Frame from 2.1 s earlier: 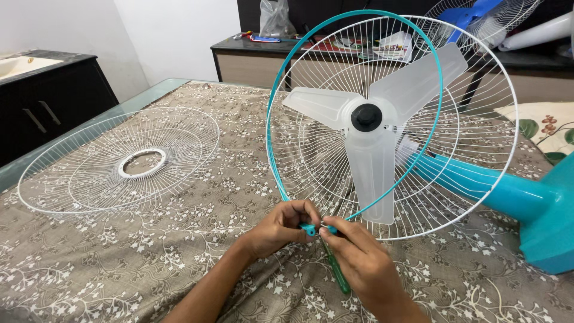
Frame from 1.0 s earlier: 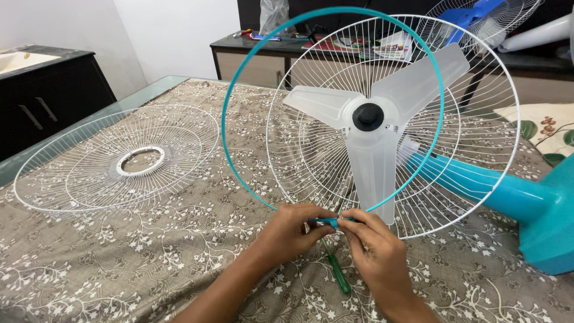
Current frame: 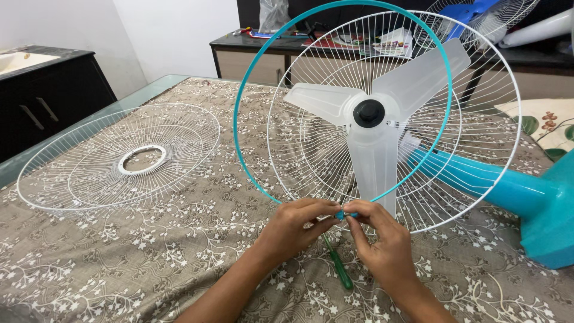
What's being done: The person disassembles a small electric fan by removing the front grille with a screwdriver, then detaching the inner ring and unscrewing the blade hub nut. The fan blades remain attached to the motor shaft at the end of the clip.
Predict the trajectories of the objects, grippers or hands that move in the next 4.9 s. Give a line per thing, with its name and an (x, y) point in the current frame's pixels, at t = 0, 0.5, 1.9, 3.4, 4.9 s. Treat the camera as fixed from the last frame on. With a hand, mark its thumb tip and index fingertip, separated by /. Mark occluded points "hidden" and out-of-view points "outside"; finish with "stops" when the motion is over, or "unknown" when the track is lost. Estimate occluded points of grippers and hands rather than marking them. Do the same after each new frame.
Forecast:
teal plastic grille ring: (343, 109) (347, 114) (360, 107) (402, 106) (399, 105)
left hand: (335, 222)/(339, 211) (332, 219)/(332, 211) (336, 213)/(334, 208) (338, 211)/(342, 204) (341, 210)/(347, 211)
right hand: (346, 221)/(345, 207) (347, 223)/(346, 208) (342, 232)/(342, 191) (357, 215)/(358, 198) (358, 217)/(357, 198)

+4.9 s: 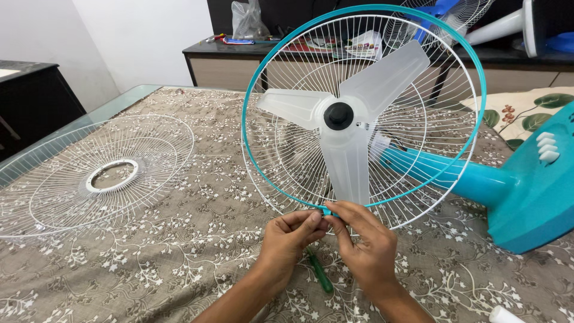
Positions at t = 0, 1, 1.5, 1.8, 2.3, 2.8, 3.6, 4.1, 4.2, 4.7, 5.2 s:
teal plastic grille ring: (363, 109) (364, 110) (363, 109) (356, 136) (354, 166) (341, 70) (105, 152) (101, 165) stops
left hand: (315, 215)/(321, 215) (316, 213)/(326, 216) (303, 208)/(315, 209) (288, 195)/(297, 203) (267, 198)/(259, 187) (255, 186)/(232, 161) (50, 218)/(22, 219) (46, 218)/(3, 231) (43, 223)/outside (180, 156)/(160, 142) (260, 180)/(243, 167)
right hand: (330, 221)/(327, 202) (331, 221)/(329, 202) (327, 223)/(324, 204) (321, 229)/(318, 205) (342, 236)/(350, 214) (331, 201)/(340, 188) (144, 182)/(147, 176) (178, 229)/(160, 201) (195, 229)/(179, 199) (270, 193)/(258, 161) (451, 199)/(490, 154)

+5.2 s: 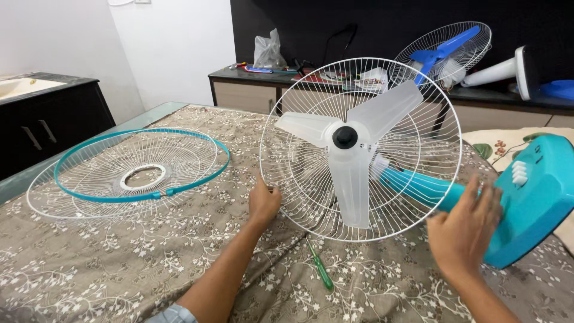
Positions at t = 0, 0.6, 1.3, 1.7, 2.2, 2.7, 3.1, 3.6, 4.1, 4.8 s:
teal table fan with white rear grille: (400, 181) (404, 170) (406, 164) stops
translucent white three-blade propeller: (345, 141) (354, 139) (356, 140) (358, 137) (356, 141) (359, 139) (356, 140) (354, 138) (354, 141) (358, 137)
black hub nut: (344, 137) (352, 134) (356, 135) (357, 132) (357, 135) (359, 134) (357, 134) (354, 134) (354, 135) (359, 131)
left hand: (277, 188)/(262, 176) (286, 194)/(269, 169) (319, 162)/(299, 146) (360, 162)/(344, 120) (357, 169)/(341, 124) (353, 164)/(341, 127) (349, 164)/(338, 128) (347, 170)/(338, 122) (318, 161)/(318, 128) (332, 170)/(318, 147)
right hand: (446, 210)/(477, 173) (456, 202)/(452, 171) (346, 138)/(361, 125) (350, 138)/(364, 125) (348, 142)/(359, 129) (347, 137)/(363, 129) (346, 137)/(358, 127) (344, 142)/(353, 126) (343, 144)/(350, 129) (342, 127)/(367, 134)

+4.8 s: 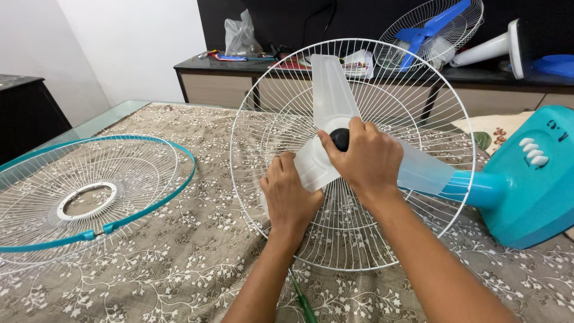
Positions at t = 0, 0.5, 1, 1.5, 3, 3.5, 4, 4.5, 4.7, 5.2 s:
left hand: (313, 186)/(293, 160) (300, 181)/(296, 151) (288, 177)/(295, 134) (299, 189)/(300, 131) (323, 165)/(321, 142) (320, 156)/(296, 129) (315, 153)/(299, 151) (315, 153)/(301, 148) (314, 154)/(300, 152) (321, 168)/(309, 184)
right hand: (321, 134)/(352, 141) (333, 129)/(350, 142) (324, 135)/(351, 142) (333, 173)/(382, 141) (337, 183)/(355, 178) (352, 162)/(370, 140) (335, 155)/(346, 132) (333, 154)/(356, 138) (330, 153)/(353, 142) (327, 147)/(350, 144)

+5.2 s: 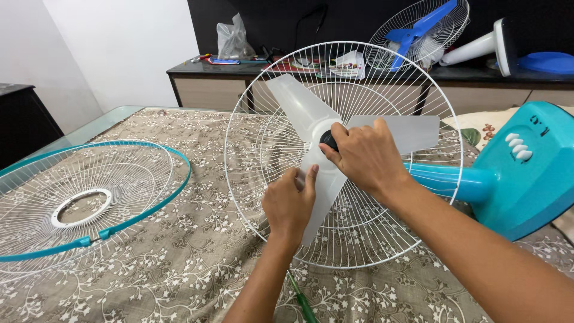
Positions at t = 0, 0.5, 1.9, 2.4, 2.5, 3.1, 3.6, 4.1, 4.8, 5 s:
left hand: (315, 168)/(304, 184) (326, 175)/(316, 195) (292, 162)/(297, 151) (293, 166)/(299, 153) (294, 168)/(297, 155) (260, 154)/(250, 140) stops
right hand: (320, 147)/(342, 143) (318, 146)/(343, 145) (328, 151)/(335, 130) (329, 152)/(335, 130) (329, 152)/(335, 130) (327, 151)/(333, 131) (326, 150)/(334, 130) (324, 161)/(329, 130) (329, 154)/(333, 132) (331, 153)/(326, 132)

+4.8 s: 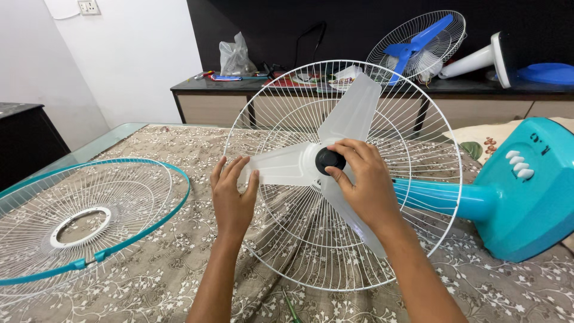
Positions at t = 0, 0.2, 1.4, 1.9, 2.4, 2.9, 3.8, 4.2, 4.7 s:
left hand: (255, 172)/(247, 160) (255, 172)/(247, 161) (256, 172)/(248, 159) (299, 180)/(294, 156) (303, 187)/(302, 161) stops
right hand: (325, 171)/(329, 149) (328, 170)/(322, 149) (324, 172)/(334, 151) (332, 169)/(330, 151) (326, 173)/(338, 152) (344, 170)/(332, 153) (351, 169)/(336, 151) stops

